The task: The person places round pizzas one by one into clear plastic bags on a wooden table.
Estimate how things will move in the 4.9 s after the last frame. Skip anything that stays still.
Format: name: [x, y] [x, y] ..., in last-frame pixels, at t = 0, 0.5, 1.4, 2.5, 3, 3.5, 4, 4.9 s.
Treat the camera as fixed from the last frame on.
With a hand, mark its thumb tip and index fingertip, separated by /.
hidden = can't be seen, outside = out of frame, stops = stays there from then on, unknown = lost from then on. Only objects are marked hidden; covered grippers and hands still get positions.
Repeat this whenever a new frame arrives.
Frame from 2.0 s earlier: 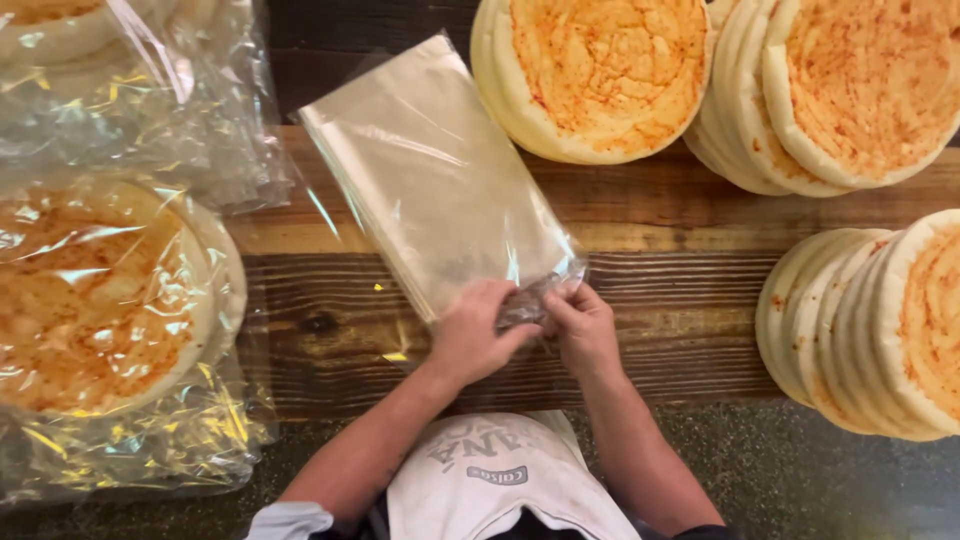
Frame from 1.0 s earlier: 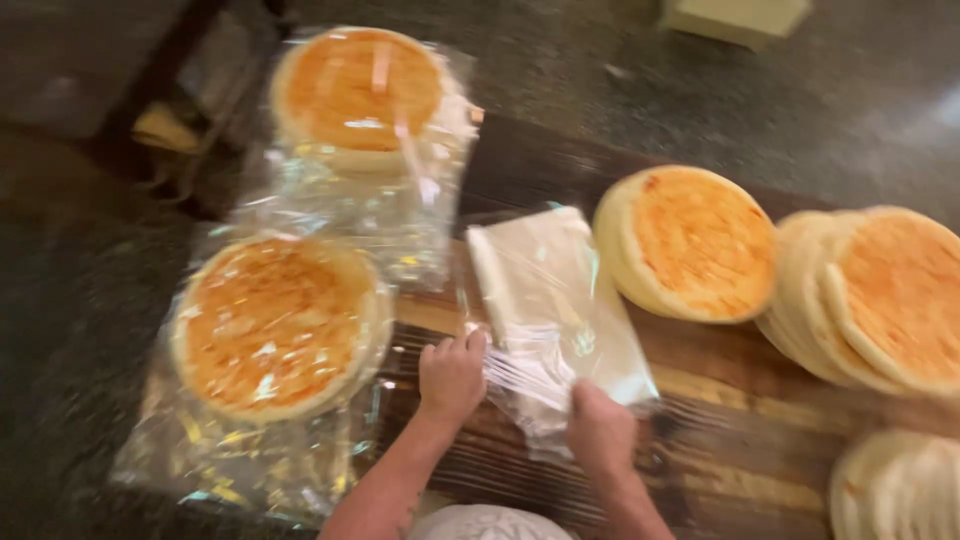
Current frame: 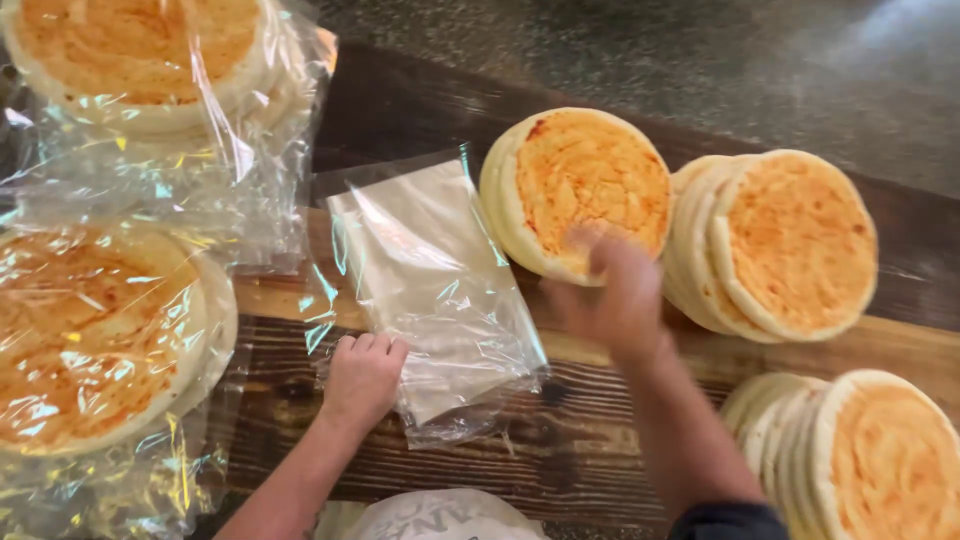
round pizza with cracked sauce: [590, 191] [604, 183] [437, 421] [221, 229] [70, 334] [116, 326] [73, 326] [73, 326]
clear plastic bag: [420, 278] [420, 288] [408, 269] [234, 213] [36, 413] [71, 396] [79, 383] [79, 383]
left hand: [396, 361]/[399, 354] [416, 371]/[411, 373] [393, 357]/[401, 351] outside outside outside [477, 421]/[483, 373] [428, 373]/[425, 342]
right hand: [558, 268]/[591, 220] [640, 146]/[657, 131] [506, 409]/[537, 388] [543, 208]/[572, 230] [192, 421]/[203, 407] [189, 363]/[208, 318] [507, 387]/[534, 330] unknown

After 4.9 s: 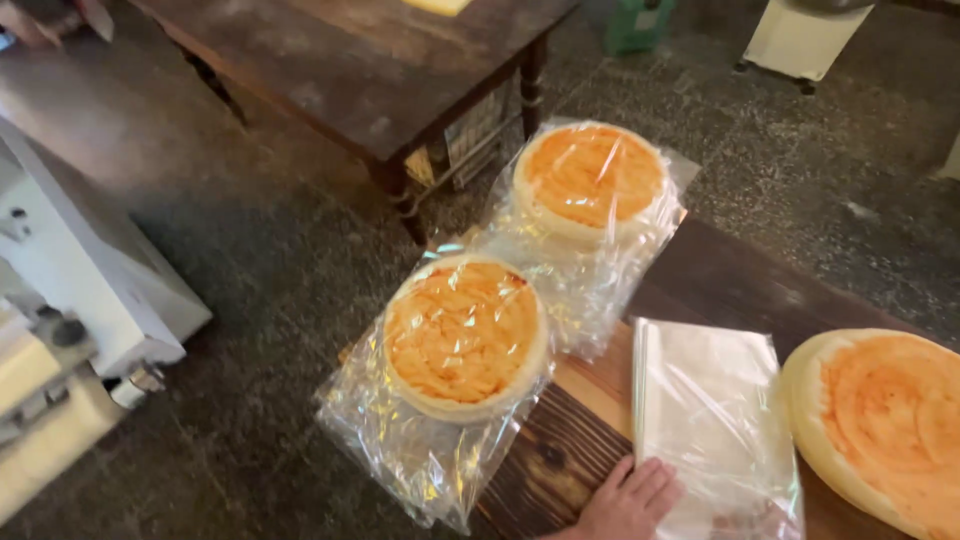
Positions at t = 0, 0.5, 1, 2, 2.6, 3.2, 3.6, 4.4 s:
clear plastic bag: hidden hidden outside outside outside [714, 525] [728, 516] [661, 465]
left hand: [667, 517]/[676, 485] [681, 527]/[680, 462] outside outside [753, 502]/[774, 471] [780, 514]/[854, 505] outside [595, 466]/[605, 453]

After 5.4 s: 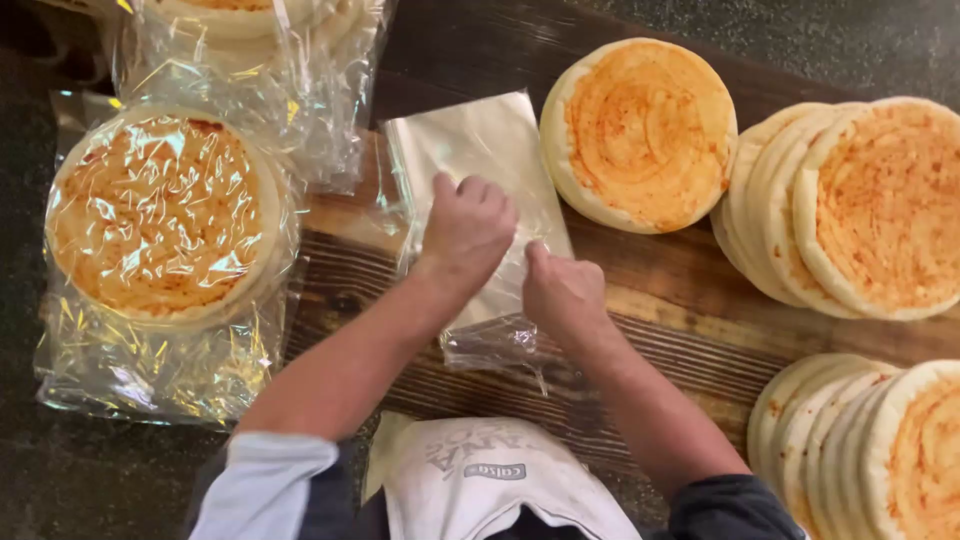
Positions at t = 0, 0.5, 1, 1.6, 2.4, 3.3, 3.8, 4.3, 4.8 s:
round pizza with swirled sauce: [648, 132] [648, 132] [648, 132] [648, 132] [714, 272] [498, 376] [498, 376] [498, 376] [503, 366]
clear plastic bag: [465, 218] [461, 230] [461, 240] [469, 226] [440, 213] [473, 215] [480, 210] [482, 254] [499, 336]
left hand: [482, 210]/[485, 210] [455, 247]/[454, 245] [486, 324]/[475, 304] [471, 311]/[472, 275] [452, 253]/[451, 253] [402, 324]/[394, 300] [414, 306]/[407, 295] [403, 365]/[407, 358] [407, 447]/[410, 464]
right hand: [539, 280]/[537, 258] [539, 270]/[535, 265] [552, 295]/[565, 261] [556, 271]/[570, 221] [818, 316]/[837, 252] [574, 306]/[577, 287] [583, 300]/[587, 296] [593, 354]/[588, 350] [627, 428]/[618, 419]

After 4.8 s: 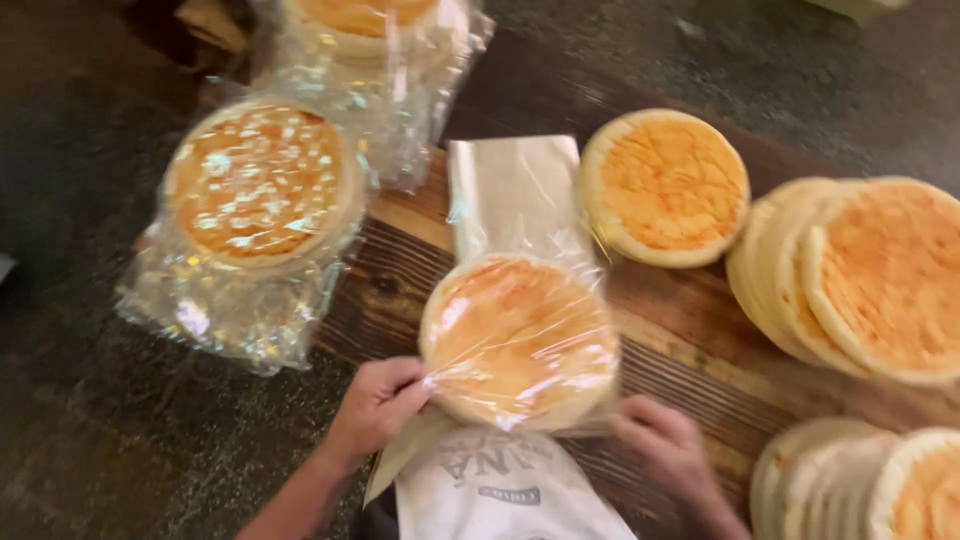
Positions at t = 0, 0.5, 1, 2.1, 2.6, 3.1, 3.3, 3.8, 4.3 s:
round pizza with swirled sauce: [519, 342] [320, 193] [202, 152] [260, 176] stops
clear plastic bag: [518, 330] [403, 143] [221, 220] [249, 223] stops
clear plastic bag: hidden hidden hidden [519, 222] [513, 229] [468, 310] [469, 335] [601, 324] [593, 357]
left hand: [424, 389]/[423, 407] outside/[112, 10] [90, 188]/[90, 167] [524, 315]/[517, 312] [495, 323]/[487, 265] [489, 294]/[496, 246] [519, 341]/[532, 314] [573, 280]/[594, 274] [517, 369]/[510, 366]
right hand: [625, 435]/[617, 427] [653, 126]/[639, 136] [345, 225]/[357, 223] [523, 352]/[524, 337] [522, 301]/[527, 289] [474, 448]/[466, 457] [510, 392]/[478, 363] [732, 262]/[739, 273] [682, 319]/[674, 331]

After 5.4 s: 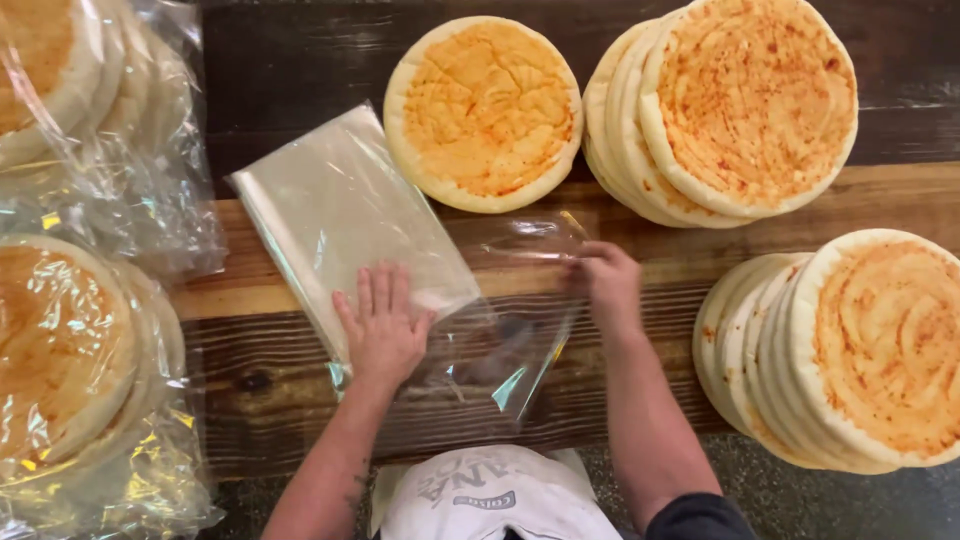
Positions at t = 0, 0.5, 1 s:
clear plastic bag: [487, 315] [472, 293] [364, 296]
left hand: [435, 314]/[407, 268] [437, 284]/[414, 233] [472, 363]/[450, 343]
right hand: [573, 263]/[573, 252] [599, 268]/[594, 262] [501, 327]/[518, 350]

